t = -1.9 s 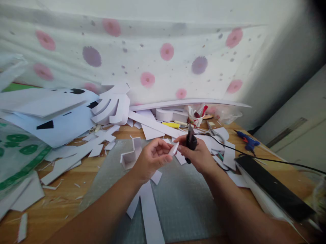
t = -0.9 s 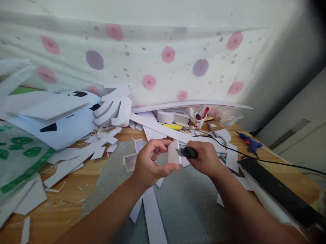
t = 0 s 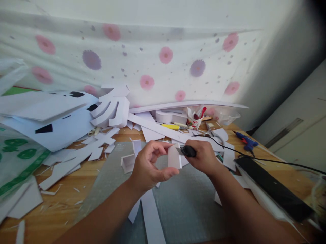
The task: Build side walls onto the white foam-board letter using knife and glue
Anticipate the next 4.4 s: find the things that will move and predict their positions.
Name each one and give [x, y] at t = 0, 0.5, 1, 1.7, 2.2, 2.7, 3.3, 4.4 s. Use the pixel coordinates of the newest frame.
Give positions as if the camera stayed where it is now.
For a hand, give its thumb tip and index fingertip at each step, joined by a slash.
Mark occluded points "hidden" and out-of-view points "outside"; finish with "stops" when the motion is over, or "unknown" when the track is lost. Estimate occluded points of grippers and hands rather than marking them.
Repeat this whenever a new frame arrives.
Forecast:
small white foam-board rectangle: [174, 157] [175, 158] [182, 165] [182, 167] [184, 166] [175, 152] [163, 141] [164, 146]
black utility knife: [188, 151] [188, 147] [200, 143] [199, 147] [202, 148] [201, 143] [196, 141] [182, 154]
left hand: [179, 172]/[164, 155] [180, 177]/[164, 156] [183, 182]/[173, 164] [181, 178]/[177, 172] [181, 183]/[171, 165] [169, 155]/[169, 145] [154, 138]/[171, 141] [163, 143]/[164, 139]
right hand: [187, 153]/[189, 155] [187, 150]/[189, 153] [182, 150]/[179, 146] [185, 153]/[186, 153] [186, 155]/[183, 151] [184, 149]/[186, 149] [184, 139]/[185, 142] [183, 155]/[181, 155]

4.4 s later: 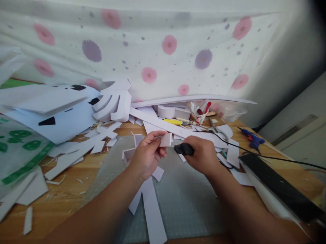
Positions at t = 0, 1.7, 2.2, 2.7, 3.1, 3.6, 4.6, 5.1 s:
small white foam-board rectangle: [165, 140] [163, 142] [164, 137] [155, 133] [126, 149] [130, 155] [131, 141] [132, 150]
black utility knife: [184, 149] [181, 151] [185, 161] stops
blue hot glue gun: [253, 138] [253, 138] [260, 120] [267, 102] [189, 127] [168, 155] [169, 147] [127, 133]
left hand: [164, 137]/[165, 134] [167, 141]/[164, 132] [161, 135]/[160, 129] [152, 130]/[150, 127] [127, 141]/[129, 140] [127, 150]/[125, 148] [128, 146]/[123, 143] [132, 154]/[127, 153]
right hand: [185, 150]/[183, 150] [182, 143]/[184, 138] unknown

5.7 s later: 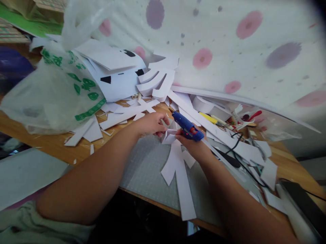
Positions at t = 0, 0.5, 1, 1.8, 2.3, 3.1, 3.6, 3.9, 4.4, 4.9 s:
small white foam-board rectangle: [172, 131] [171, 132] [171, 132] [178, 134] [179, 104] [184, 108] [184, 108] [184, 108] [184, 111] [185, 113]
blue hot glue gun: [187, 126] [184, 126] [185, 127] [200, 127] [217, 143] [207, 146] [208, 146] [212, 145] [220, 145] [228, 145]
left hand: [168, 130]/[169, 126] [168, 132]/[167, 130] [162, 131]/[164, 132] [177, 135]/[176, 136] [174, 111]/[169, 112] [177, 114]/[173, 116] [177, 115]/[174, 117] stops
right hand: [176, 136]/[178, 134] [174, 136]/[177, 133] [174, 136]/[177, 133] [184, 134]/[186, 132] [198, 149]/[200, 146] [192, 146]/[201, 152] [193, 145]/[202, 152] [195, 144]/[202, 151] [199, 142]/[204, 148] [205, 144]/[208, 147]

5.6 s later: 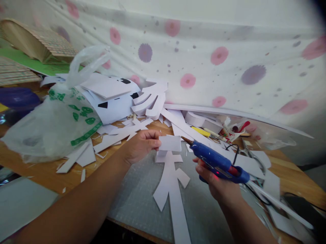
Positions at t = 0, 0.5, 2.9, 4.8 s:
small white foam-board rectangle: [170, 143] [169, 144] [170, 133] [171, 133]
left hand: [160, 144]/[160, 142] [161, 144]/[159, 143] [165, 137]/[162, 138] [166, 138]/[164, 139]

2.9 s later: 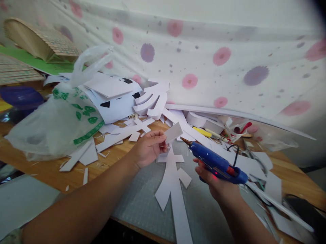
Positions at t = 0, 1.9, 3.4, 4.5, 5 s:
small white foam-board rectangle: [173, 133] [174, 133] [172, 130] [171, 140] [165, 137]
blue hot glue gun: [216, 163] hidden [206, 164] [303, 125] [312, 174]

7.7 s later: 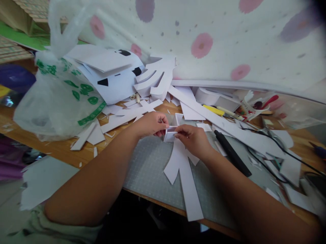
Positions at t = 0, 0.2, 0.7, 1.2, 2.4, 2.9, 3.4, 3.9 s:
left hand: [169, 127]/[167, 128] [169, 127]/[167, 128] [168, 127]/[167, 128] [169, 127]/[167, 128] [166, 134]/[168, 128] [167, 134]/[167, 128] [163, 140]/[166, 133] [165, 140]/[165, 133]

